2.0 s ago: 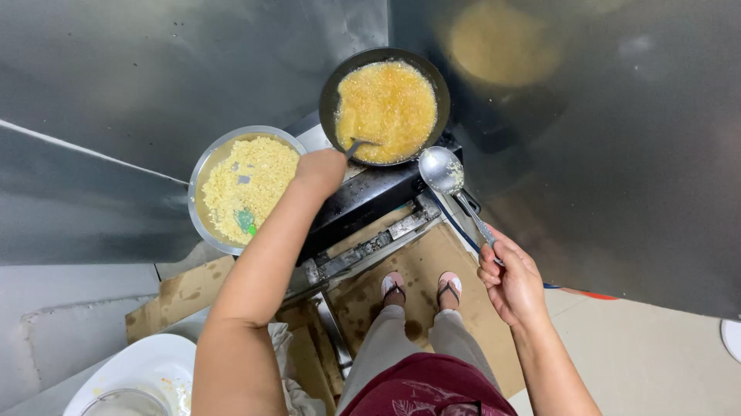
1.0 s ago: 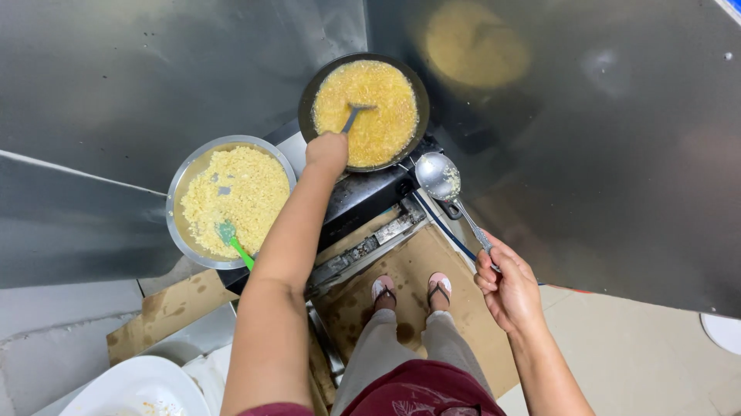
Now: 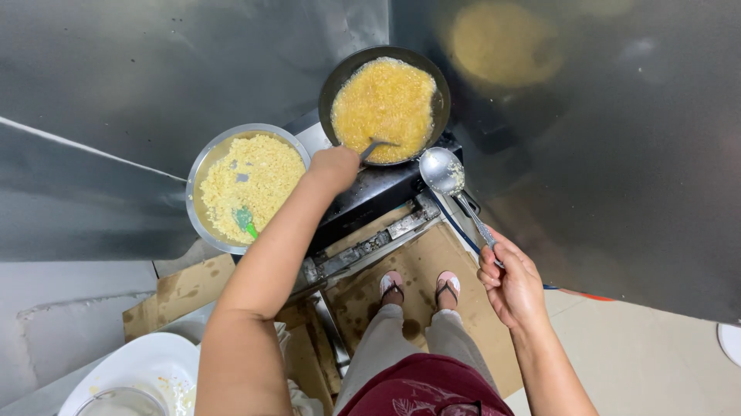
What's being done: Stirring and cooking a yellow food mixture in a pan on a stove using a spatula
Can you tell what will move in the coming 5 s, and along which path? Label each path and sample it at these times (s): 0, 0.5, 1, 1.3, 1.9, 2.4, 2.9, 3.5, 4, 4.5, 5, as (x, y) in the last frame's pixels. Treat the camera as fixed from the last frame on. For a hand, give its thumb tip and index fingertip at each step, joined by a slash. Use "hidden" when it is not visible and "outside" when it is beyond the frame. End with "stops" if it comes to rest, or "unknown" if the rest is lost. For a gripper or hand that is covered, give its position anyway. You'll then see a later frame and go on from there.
black slotted spatula: (369, 149) (363, 153) (387, 115) (370, 112) (350, 152) (358, 156) (368, 113) (375, 131) (361, 154) (359, 119) (387, 116)
left hand: (347, 163)/(348, 170) (345, 172)/(344, 178) (378, 154)/(383, 140) (359, 149)/(364, 138) (337, 180)/(339, 183) (339, 180)/(340, 184) (358, 139)/(358, 144) (360, 158)/(361, 163) (342, 170)/(343, 173) (343, 146)/(345, 149) (371, 146)/(372, 151)

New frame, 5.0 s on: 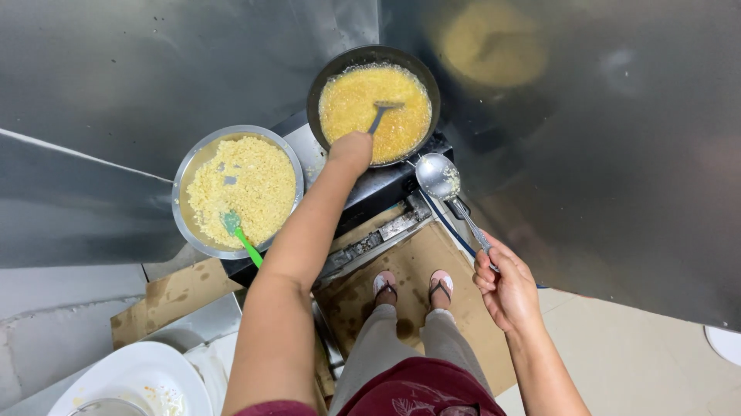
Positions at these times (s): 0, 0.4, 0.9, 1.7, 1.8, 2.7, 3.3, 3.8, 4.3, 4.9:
black slotted spatula: (379, 116) (372, 150) (338, 133) (330, 159) (292, 185) (186, 202) (199, 216) (210, 222) (221, 219) (218, 229)
large metal serving spoon: (456, 202) (449, 204) (458, 195) (409, 166) (381, 176) (270, 162) (270, 178) (287, 184) (258, 197) (251, 193)
left hand: (363, 145)/(364, 151) (348, 174)/(349, 181) (325, 176)/(322, 158) (337, 212)/(334, 203) (306, 232)/(302, 220) (202, 233)/(194, 225) (222, 263)/(213, 251) (258, 272)/(234, 252) (266, 277)/(245, 252) (234, 280)/(235, 267)
right hand: (491, 250)/(481, 230) (486, 252)/(476, 232) (493, 238)/(482, 220) (440, 184)/(430, 175) (409, 189)/(400, 182) (281, 181)/(288, 174) (289, 178)/(287, 176) (294, 183)/(299, 187) (270, 199)/(271, 208) (270, 193)/(274, 199)

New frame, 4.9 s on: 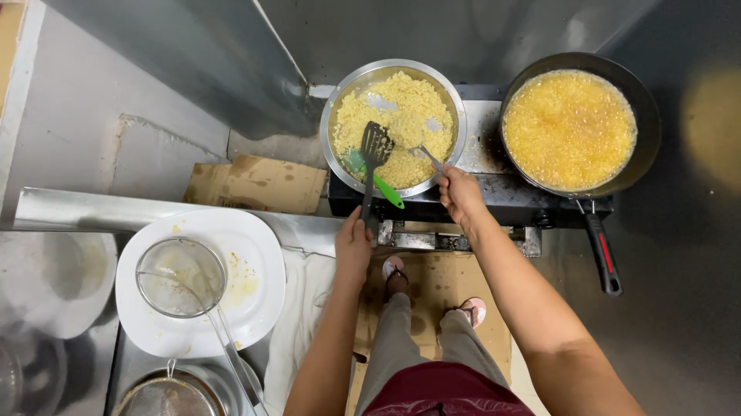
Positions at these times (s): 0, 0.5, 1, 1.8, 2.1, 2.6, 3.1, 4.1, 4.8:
black slotted spatula: (370, 168) (427, 165) (548, 170) (589, 171) (585, 178) (559, 188) (591, 143) (547, 177) (546, 172)
large metal serving spoon: (426, 154) (467, 146) (609, 176) (614, 184) (621, 191) (685, 258) (722, 328) (681, 331) (687, 359)
left hand: (358, 223)/(362, 210) (399, 217)/(404, 202) (511, 229)/(510, 207) (548, 228)/(550, 204) (544, 234)/(547, 213) (522, 221)/(532, 206) (562, 170)/(558, 166) (514, 198)/(510, 197) (502, 197)/(512, 190)
right hand: (443, 166)/(445, 174) (487, 169)/(483, 170) (616, 203)/(607, 193) (625, 205)/(616, 197) (632, 215)/(623, 205) (703, 310)/(686, 288) outside/(725, 361) (692, 403)/(680, 368) outside/(678, 397)

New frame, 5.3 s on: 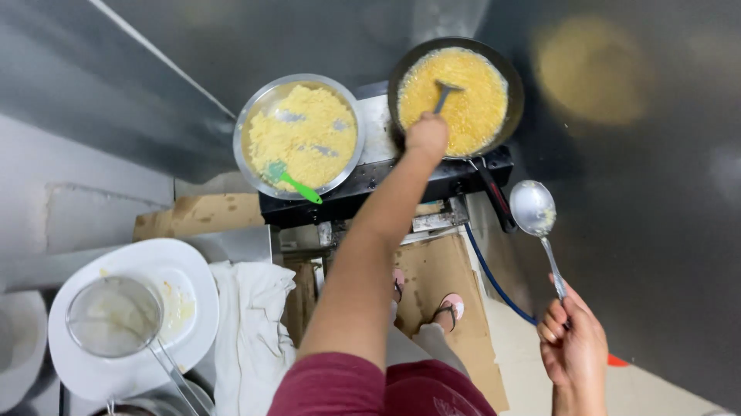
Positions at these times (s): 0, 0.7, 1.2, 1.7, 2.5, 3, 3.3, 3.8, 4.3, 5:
black slotted spatula: (442, 97) (444, 141) (427, 143) (444, 119) (422, 119) (432, 137) (433, 138) (446, 98) (458, 132) (444, 155)
large metal serving spoon: (545, 240) (550, 230) (550, 229) (560, 234) (553, 232) (548, 229) (547, 232) (558, 239) (555, 239) (549, 234)
left hand: (434, 129)/(433, 121) (426, 171)/(429, 168) (404, 153)/(401, 161) (419, 151)/(426, 143) (403, 151)/(406, 150) (400, 157)/(407, 165) (405, 163)/(411, 165) (426, 130)/(432, 121) (436, 162)/(439, 162) (417, 184)/(427, 175)
right hand: (564, 298)/(551, 276) (578, 285)/(561, 265) (578, 285)/(564, 260) (585, 291)/(570, 270) (579, 288)/(564, 265) (574, 285)/(558, 264) (572, 288)/(557, 267) (582, 297)/(566, 276) (581, 298)/(565, 274) (576, 292)/(562, 266)

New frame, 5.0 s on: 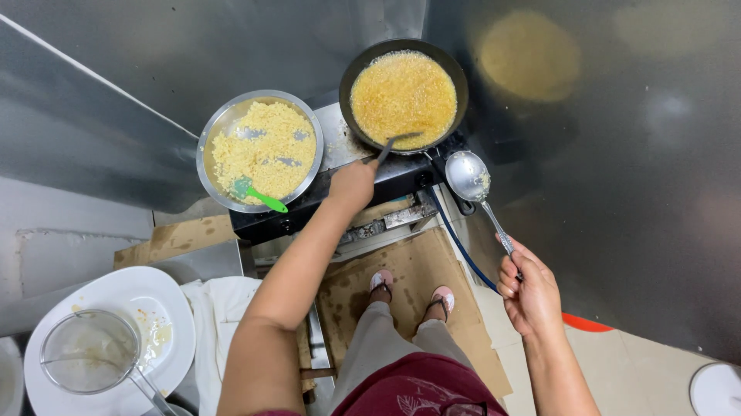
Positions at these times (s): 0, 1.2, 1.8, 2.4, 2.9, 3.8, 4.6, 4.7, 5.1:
black slotted spatula: (388, 147) (391, 130) (386, 101) (366, 138) (377, 142) (398, 113) (377, 143) (382, 142) (396, 119)
left hand: (367, 177)/(376, 167) (381, 164)/(384, 163) (376, 134)/(380, 130) (351, 165)/(357, 164) (367, 178)/(369, 173) (383, 147)/(389, 142) (348, 157)/(354, 165) (355, 162)/(362, 167) (374, 155)/(385, 138)

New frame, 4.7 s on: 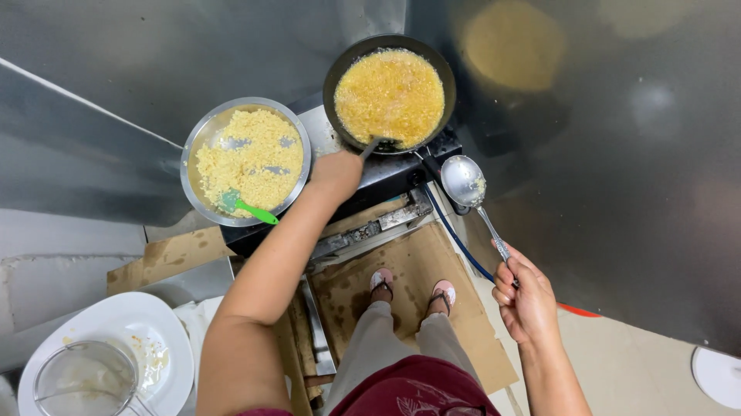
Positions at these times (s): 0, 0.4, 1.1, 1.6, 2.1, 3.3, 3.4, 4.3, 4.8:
black slotted spatula: (372, 146) (385, 119) (371, 123) (371, 117) (374, 116) (361, 129) (360, 143) (375, 92) (356, 120)
left hand: (345, 168)/(353, 172) (364, 157)/(375, 140) (359, 163)/(365, 147) (359, 154)/(366, 143) (361, 154)/(367, 141) (334, 154)/(342, 159) (333, 159)/(339, 169) (354, 124)/(363, 116) (336, 151)/(344, 155)

